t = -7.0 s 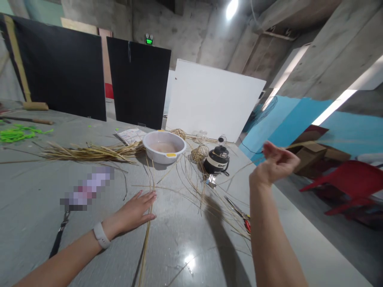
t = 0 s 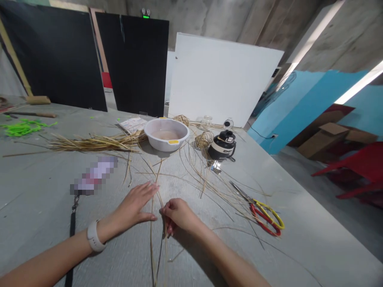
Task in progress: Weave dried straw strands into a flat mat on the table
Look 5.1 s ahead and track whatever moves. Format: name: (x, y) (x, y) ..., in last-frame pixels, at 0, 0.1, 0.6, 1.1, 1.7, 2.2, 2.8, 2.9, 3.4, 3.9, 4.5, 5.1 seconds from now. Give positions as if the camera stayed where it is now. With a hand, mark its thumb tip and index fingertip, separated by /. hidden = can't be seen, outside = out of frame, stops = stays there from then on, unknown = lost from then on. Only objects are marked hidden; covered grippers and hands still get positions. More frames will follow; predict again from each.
long straw strand: (163, 209) (162, 209) (161, 209) (159, 216) (159, 216) (159, 216) (159, 216) (159, 216) (159, 216) hidden hidden hidden
thin straw strand: hidden hidden hidden hidden (198, 206) (175, 215) (162, 223) (163, 223) (159, 231) (154, 230) (157, 212) (157, 212)
thin straw strand: hidden hidden hidden hidden hidden hidden hidden hidden hidden hidden (201, 163) (201, 179)
left hand: (157, 216)/(159, 190) (155, 217)/(160, 192) (154, 221)/(164, 192) (153, 218)/(166, 199) (154, 213)/(166, 197) (154, 213)/(166, 193) (155, 211)/(166, 199) (155, 211)/(166, 199) (155, 209)/(166, 197) (155, 204)/(165, 196) (158, 206)/(167, 196) (158, 206)/(167, 196)
right hand: (160, 209)/(164, 215) (160, 209)/(163, 217) (159, 212)/(162, 221) (182, 190)/(181, 188) (193, 197)/(200, 201) (171, 216)/(176, 214) (159, 226)/(162, 221) (161, 225)/(163, 217) (153, 275)/(149, 226) (144, 275)/(147, 221) (203, 169)/(197, 160) (205, 181)/(199, 179)

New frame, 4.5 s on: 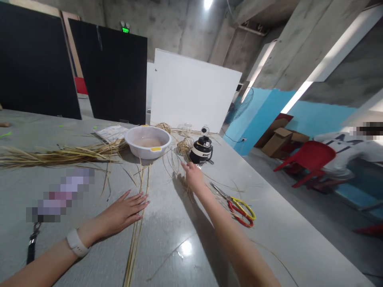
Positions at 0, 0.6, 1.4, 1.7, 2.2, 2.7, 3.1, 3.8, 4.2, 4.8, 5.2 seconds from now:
thin straw strand: (183, 167) (183, 183) (144, 238) (143, 238) (143, 230) (143, 228) (143, 228) (143, 228) hidden hidden hidden
thin straw strand: hidden hidden hidden hidden hidden hidden (204, 175) (178, 217) (156, 245) (148, 250) (146, 246)
right hand: (185, 173)/(180, 165) (186, 184)/(180, 183) (142, 275)/(135, 268) (141, 275)/(136, 269) outside/(132, 260) (196, 190)/(193, 188) (203, 174)/(203, 177) (173, 207)/(175, 211) (153, 261)/(153, 265) (144, 278)/(146, 286) (135, 281)/outside

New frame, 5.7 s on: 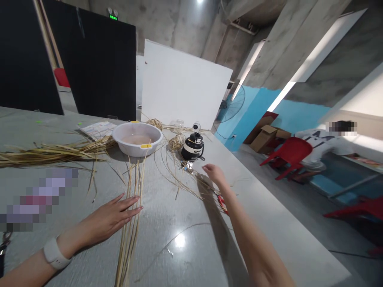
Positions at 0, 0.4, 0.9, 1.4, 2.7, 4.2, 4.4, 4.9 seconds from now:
thin straw strand: hidden (201, 160) (246, 147) (183, 202) (139, 225) (138, 223) (137, 222) (138, 227)
right hand: (201, 168)/(201, 171) (200, 162)/(201, 166) (262, 128)/(257, 133) (182, 202)/(178, 207) (145, 245)/(135, 237) (146, 242)/(135, 227) (142, 246)/(132, 230) (140, 249)/(131, 235)

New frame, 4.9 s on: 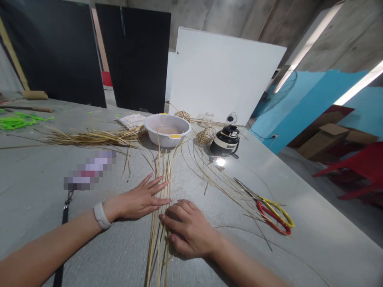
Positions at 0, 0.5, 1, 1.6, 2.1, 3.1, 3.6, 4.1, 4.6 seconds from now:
long bent straw strand: hidden hidden hidden (208, 160) (261, 115) (270, 118) (270, 119) (255, 130) (255, 127)
right hand: (170, 236)/(160, 220) (214, 184)/(209, 182) (213, 180)/(214, 182) (206, 159)/(207, 162) (259, 115)/(263, 122) (274, 113)/(277, 113) (273, 116)/(274, 118) (257, 124)/(261, 124) (261, 119)/(266, 118)

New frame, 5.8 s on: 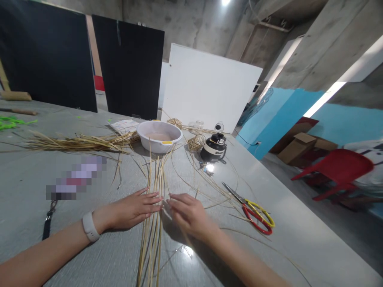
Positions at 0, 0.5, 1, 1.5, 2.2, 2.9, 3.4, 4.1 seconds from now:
long bent straw strand: (169, 201) (189, 167) (170, 204) (164, 207) (165, 210) stops
right hand: (175, 206)/(167, 201) (197, 178)/(185, 171) (174, 219)/(162, 211) (168, 222)/(160, 217) (164, 226)/(163, 229) (171, 237)/(162, 235) (172, 243)/(163, 233) (171, 243)/(161, 233)

